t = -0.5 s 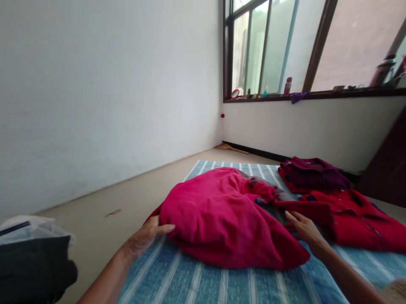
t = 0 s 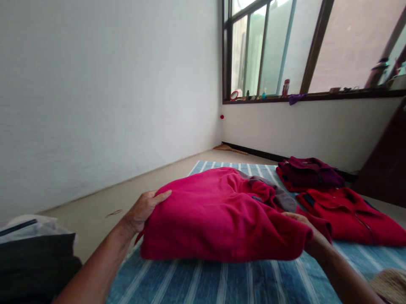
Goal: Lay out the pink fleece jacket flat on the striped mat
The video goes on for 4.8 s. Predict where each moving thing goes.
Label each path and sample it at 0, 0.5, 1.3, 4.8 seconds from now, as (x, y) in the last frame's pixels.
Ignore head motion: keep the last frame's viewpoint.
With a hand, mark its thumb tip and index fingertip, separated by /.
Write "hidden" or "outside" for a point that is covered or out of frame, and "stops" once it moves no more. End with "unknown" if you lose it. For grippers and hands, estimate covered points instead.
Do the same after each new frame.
pink fleece jacket: (222, 215) (219, 228) (216, 243) (220, 250)
left hand: (176, 198)/(178, 198) (150, 242)/(156, 236) (141, 271)/(144, 270) unknown

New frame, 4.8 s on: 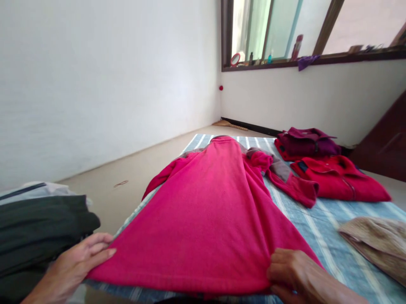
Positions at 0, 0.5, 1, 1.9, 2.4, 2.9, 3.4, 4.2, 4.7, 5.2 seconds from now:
pink fleece jacket: (213, 204) (215, 203) (213, 205) (212, 197) (212, 194) stops
right hand: (273, 289)/(279, 300) (281, 233)/(278, 238) (266, 187)/(267, 191) (268, 166)/(269, 173) (274, 167)/(273, 170) (266, 170)/(269, 173) (273, 170)/(272, 168) (276, 173)/(275, 165) stops

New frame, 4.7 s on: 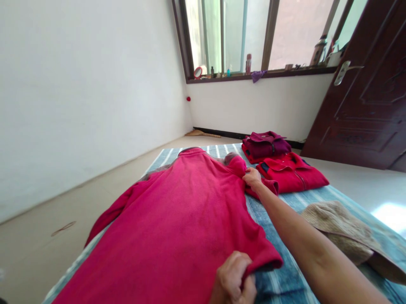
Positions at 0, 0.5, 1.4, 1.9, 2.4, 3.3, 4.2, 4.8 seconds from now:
pink fleece jacket: (181, 218) (182, 217) (182, 212) (184, 211) (188, 200) (187, 203) (187, 215) (188, 217)
right hand: (246, 179)/(244, 172) (247, 178)/(245, 171) (245, 185)/(245, 184) (249, 218)/(250, 222) (254, 220)/(252, 224) (257, 223)/(246, 208) (246, 208)/(237, 197) (241, 211)/(237, 202)

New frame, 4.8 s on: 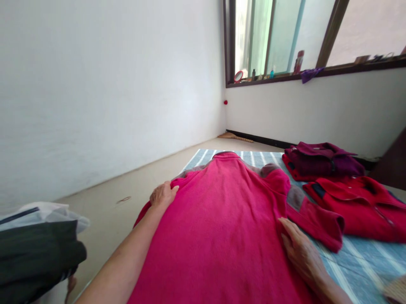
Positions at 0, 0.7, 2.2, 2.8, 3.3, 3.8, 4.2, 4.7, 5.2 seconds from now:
pink fleece jacket: (219, 221) (214, 213) (213, 225) (212, 234) (211, 228) (216, 209) (212, 196) stops
left hand: (177, 186)/(171, 186) (170, 180)/(167, 182) (156, 221)/(151, 230) (120, 247)/(135, 268) unknown
right hand: (282, 235)/(276, 221) (289, 233)/(278, 218) (291, 233)/(279, 221) (287, 233)/(282, 225) (271, 272)/(264, 245) (258, 211)/(254, 205) (249, 164)/(248, 166) (251, 164)/(253, 163) (241, 163)/(243, 163)

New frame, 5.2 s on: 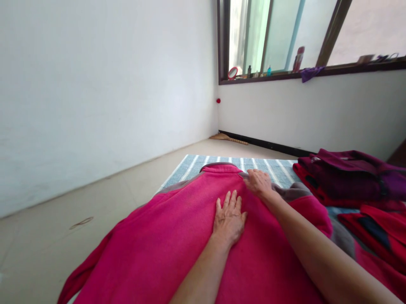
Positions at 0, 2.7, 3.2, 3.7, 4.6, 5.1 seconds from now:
pink fleece jacket: (204, 235) (203, 241) (207, 245) (208, 247) (212, 252) (212, 253)
left hand: (246, 212)/(241, 197) (229, 199)/(230, 205) (233, 235)/(230, 238) unknown
right hand: (247, 179)/(249, 177) (231, 229)/(233, 228) (238, 204)/(231, 196) (236, 212)/(231, 211) (233, 200)/(229, 195) (235, 191)/(235, 190)

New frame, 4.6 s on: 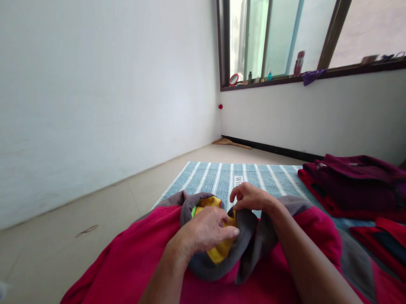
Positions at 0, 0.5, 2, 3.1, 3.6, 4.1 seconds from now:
left hand: (232, 230)/(227, 235) (228, 244)/(234, 244) (207, 200)/(214, 195) (196, 197)/(197, 195) (196, 193)/(196, 194) (193, 195)/(191, 192)
right hand: (235, 210)/(231, 205) (237, 201)/(237, 199) (223, 203)/(232, 209) (227, 218)/(234, 210) (221, 225)/(225, 220) (221, 233)/(226, 224)

